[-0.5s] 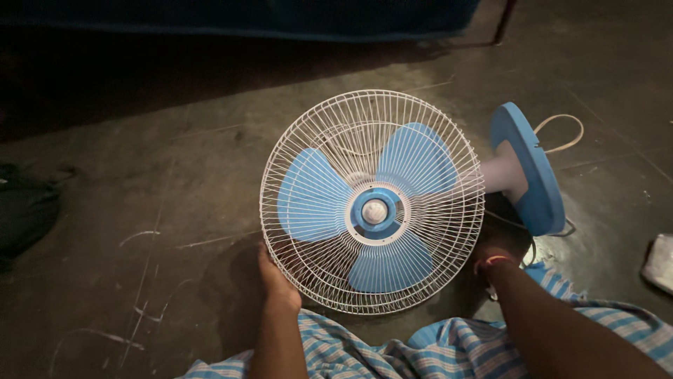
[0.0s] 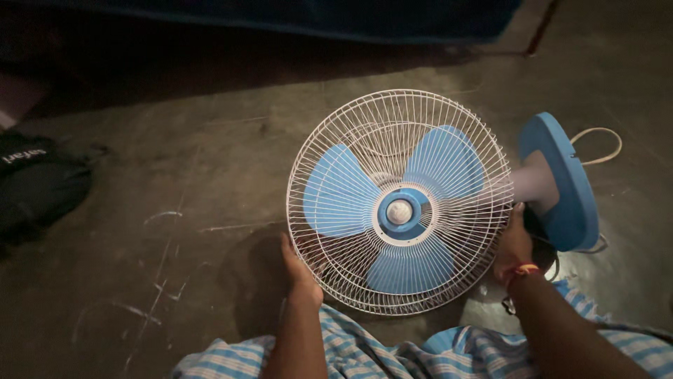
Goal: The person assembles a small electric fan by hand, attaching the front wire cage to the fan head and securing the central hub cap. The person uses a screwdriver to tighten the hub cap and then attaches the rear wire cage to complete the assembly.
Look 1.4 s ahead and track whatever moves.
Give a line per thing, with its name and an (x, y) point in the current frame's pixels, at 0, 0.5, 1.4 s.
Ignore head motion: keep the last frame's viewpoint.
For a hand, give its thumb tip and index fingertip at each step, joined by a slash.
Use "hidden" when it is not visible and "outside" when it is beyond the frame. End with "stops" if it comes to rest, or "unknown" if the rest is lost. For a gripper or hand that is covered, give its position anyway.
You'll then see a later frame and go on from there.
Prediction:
white front wire fan cage: (401, 202) (398, 201) (413, 229)
left hand: (283, 237)/(312, 227) (271, 244)/(307, 237) (264, 265)/(326, 230)
right hand: (522, 206)/(495, 209) (523, 202)/(497, 223) (538, 228)/(462, 199)

